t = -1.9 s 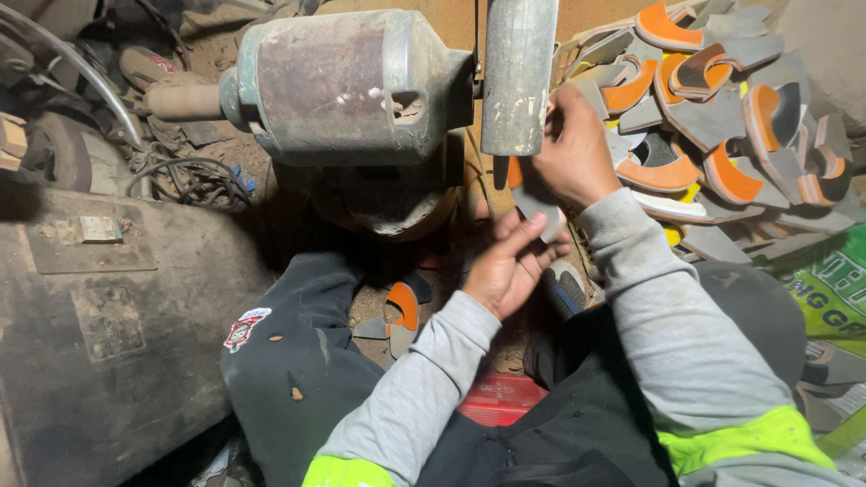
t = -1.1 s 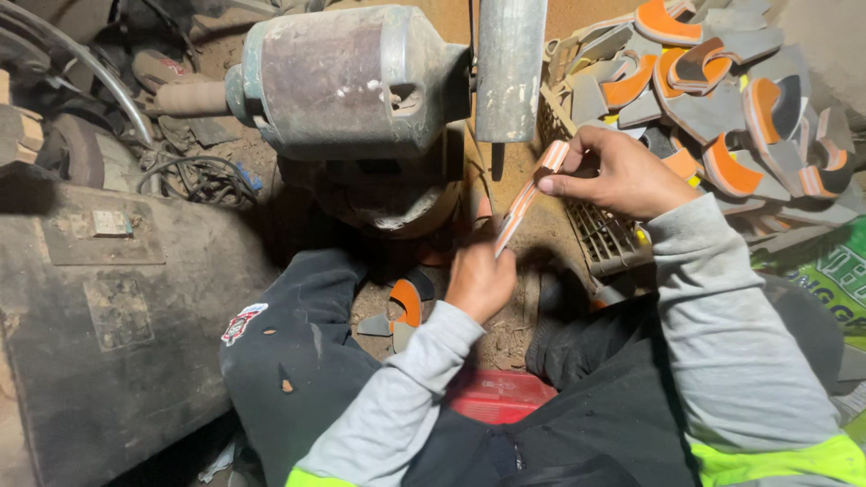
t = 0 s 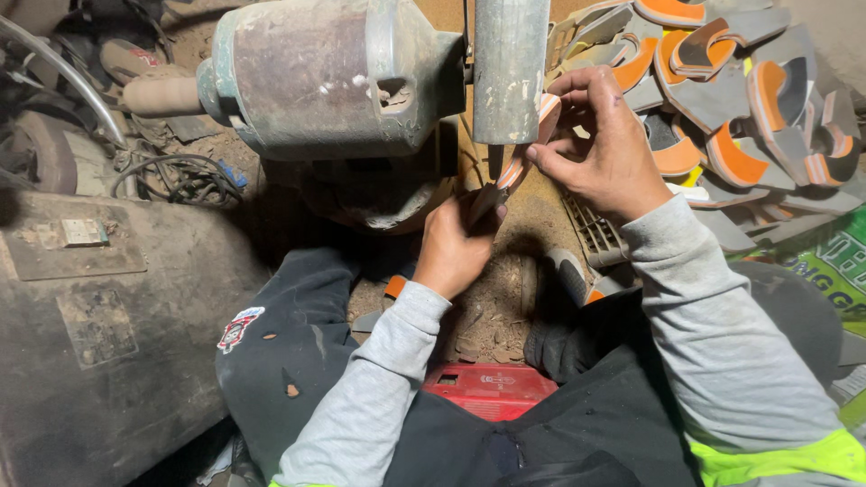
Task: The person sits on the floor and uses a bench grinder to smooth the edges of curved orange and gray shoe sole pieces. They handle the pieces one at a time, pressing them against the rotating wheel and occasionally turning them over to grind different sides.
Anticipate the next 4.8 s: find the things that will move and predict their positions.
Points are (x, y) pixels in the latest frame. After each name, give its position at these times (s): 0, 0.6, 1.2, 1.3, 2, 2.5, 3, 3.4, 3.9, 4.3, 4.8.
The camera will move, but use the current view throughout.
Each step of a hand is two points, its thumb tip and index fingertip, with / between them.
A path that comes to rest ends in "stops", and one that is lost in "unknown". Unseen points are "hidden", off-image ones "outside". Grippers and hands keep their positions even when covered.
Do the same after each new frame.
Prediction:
curved orange and gray sole piece: (510, 176) (497, 188) (482, 208) (482, 209) (515, 193) (508, 178) (489, 196) (476, 216) (480, 225) (508, 190) (503, 179)
left hand: (501, 210)/(489, 200) (479, 219)/(470, 213) (443, 237)/(454, 238) (442, 240)/(444, 245) (503, 230)/(493, 215) (498, 215)/(490, 201) (455, 230)/(458, 225) (442, 244)/(445, 247) (441, 257)/(445, 249) (488, 236)/(484, 213) (488, 219)/(483, 205)
right hand: (529, 150)/(559, 88) (513, 164)/(536, 115) (497, 189)/(521, 150) (495, 194)/(521, 156) (540, 170)/(565, 119) (528, 151)/(549, 99) (506, 169)/(529, 121) (496, 192)/(523, 155) (502, 211)/(530, 178) (529, 170)/(555, 117) (519, 154)/(540, 99)

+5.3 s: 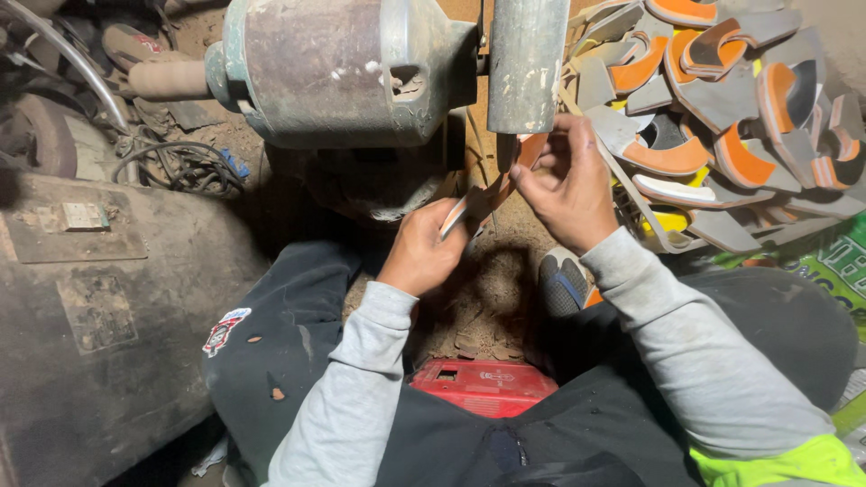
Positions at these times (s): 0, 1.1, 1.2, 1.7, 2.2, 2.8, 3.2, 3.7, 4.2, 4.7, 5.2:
curved orange and gray sole piece: (494, 193) (512, 167) (506, 172) (477, 206) (502, 183) (478, 178) (471, 211) (524, 155) (495, 162) (471, 209) (510, 169)
left hand: (461, 223)/(468, 219) (477, 175)/(481, 165) (472, 179)/(474, 174) (442, 202)/(445, 197) (462, 211)/(463, 192) (441, 170)/(444, 167) (429, 191)/(427, 190) (475, 153)/(483, 134) (448, 146)/(453, 146) (431, 188)/(427, 179) (463, 164)/(465, 157)
right hand: (514, 169)/(542, 125) (546, 123)/(565, 95) (538, 128)/(557, 104) (517, 171)/(532, 154) (556, 161)/(560, 138) (521, 140)/(534, 125) (528, 189)/(535, 177) (577, 92)/(579, 99) (542, 113)/(541, 110) (526, 193)/(523, 188) (562, 112)/(564, 123)

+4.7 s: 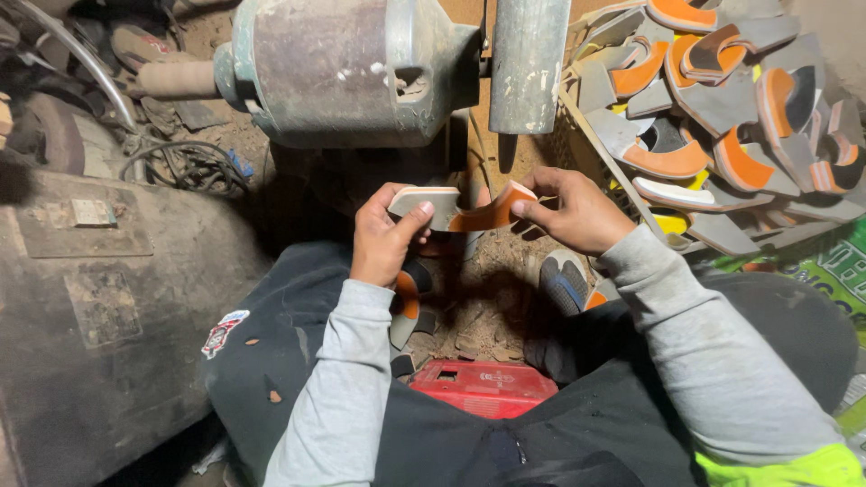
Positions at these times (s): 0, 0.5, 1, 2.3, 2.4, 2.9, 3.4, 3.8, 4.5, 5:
curved orange and gray sole piece: (467, 221) (502, 186) (471, 195) (511, 155) (508, 155) (471, 176) (466, 191) (501, 158) (472, 163) (451, 194)
left hand: (432, 203)/(429, 194) (460, 181)/(462, 174) (432, 182)/(438, 183) (473, 152)/(484, 139) (467, 152)/(477, 135) (432, 168)/(442, 170) (427, 176)/(431, 165) (459, 160)/(476, 161) (437, 154)/(450, 152) (415, 172)/(426, 175)
right hand: (516, 207)/(514, 202) (547, 138)/(550, 146) (513, 155)/(514, 159) (548, 89)/(558, 103) (542, 86)/(550, 101) (506, 125)/(506, 129) (520, 182)/(519, 188) (549, 98)/(555, 112) (516, 111)/(517, 119) (501, 178)/(508, 187)

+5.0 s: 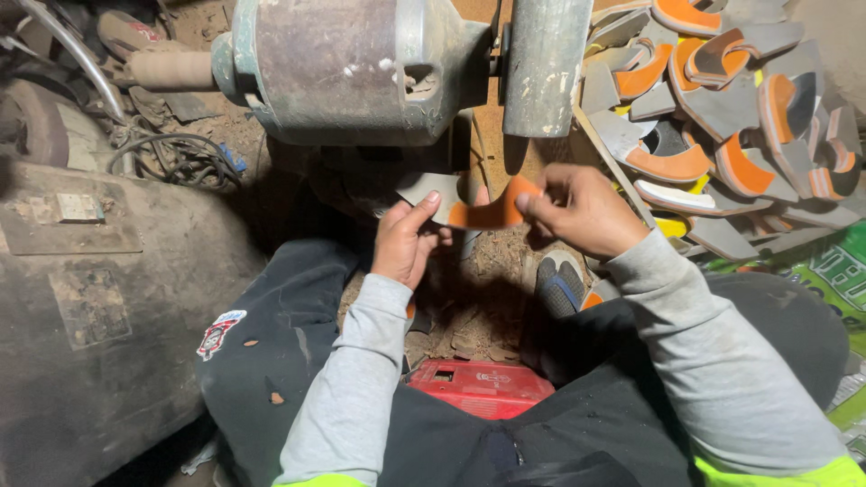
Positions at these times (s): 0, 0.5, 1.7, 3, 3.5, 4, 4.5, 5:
curved orange and gray sole piece: (470, 215) (507, 189) (492, 182) (521, 161) (486, 185) (473, 219) (515, 191) (521, 165)
left hand: (435, 193)/(444, 195) (467, 189)/(480, 180) (458, 181)/(472, 178) (496, 166)/(508, 157) (456, 184)/(461, 189) (444, 207)/(443, 197) (481, 195)/(494, 192) (492, 176)/(511, 168)
right hand: (522, 202)/(527, 209) (568, 147)/(570, 159) (542, 131)/(548, 143) (571, 100)/(578, 104) (538, 147)/(543, 146) (534, 223)/(537, 216) (582, 147)/(585, 161) (577, 98)/(582, 113)

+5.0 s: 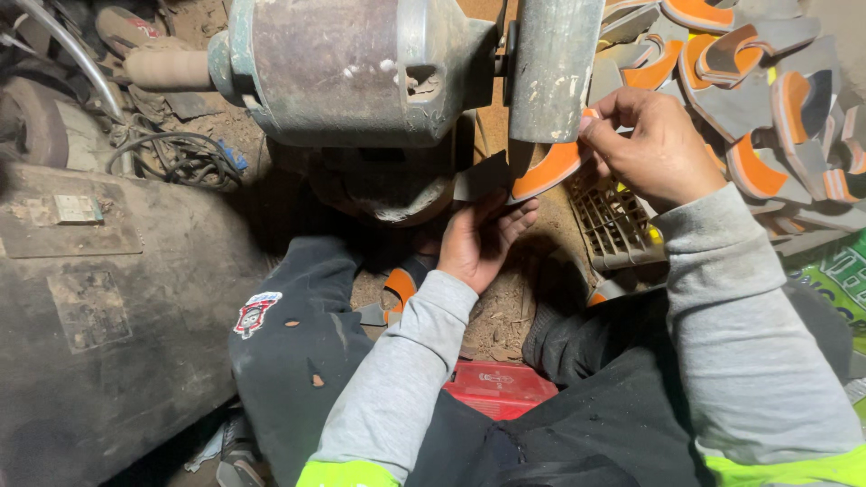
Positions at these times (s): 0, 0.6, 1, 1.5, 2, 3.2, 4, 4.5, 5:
curved orange and gray sole piece: (522, 184) (515, 184) (491, 201) (472, 231) (516, 204) (487, 205) (507, 208) (525, 174) (482, 225)
left hand: (492, 193)/(512, 185) (483, 190)/(504, 184) (461, 202)/(478, 193) (441, 211)/(447, 208) (482, 205)/(496, 199) (456, 200)/(474, 196) (478, 211)/(492, 198) (496, 180)/(515, 170) (453, 215)/(464, 212)
right hand: (579, 120)/(583, 134) (569, 120)/(575, 135) (549, 152)/(557, 162) (532, 233)/(538, 228) (586, 168)/(588, 177) (542, 164)/(550, 169) (582, 183)/(587, 170) (583, 122)/(590, 119) (541, 207)/(553, 196)

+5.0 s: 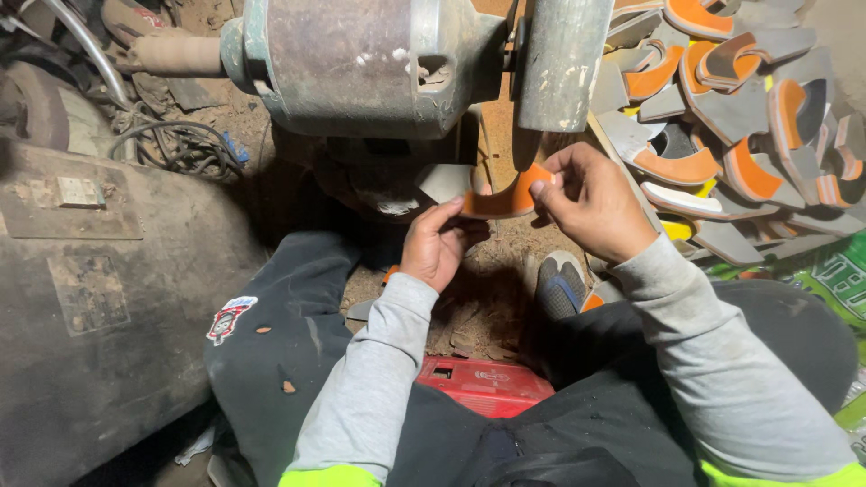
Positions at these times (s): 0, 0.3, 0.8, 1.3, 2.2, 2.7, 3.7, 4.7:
curved orange and gray sole piece: (482, 204) (498, 215) (520, 193) (524, 162) (504, 225) (531, 187) (512, 228) (560, 173)
left hand: (455, 195)/(465, 193) (476, 235)/(484, 212) (494, 192)/(499, 170) (498, 165)/(513, 154) (494, 251)/(499, 223) (506, 193)/(512, 169) (493, 240)/(490, 215) (544, 205)/(545, 191)
right hand: (537, 186)/(547, 178) (560, 227)/(565, 205) (588, 168)/(590, 156) (577, 116)/(584, 110) (566, 228)/(566, 207) (598, 145)/(600, 126) (565, 211)/(564, 192) (586, 142)/(606, 101)

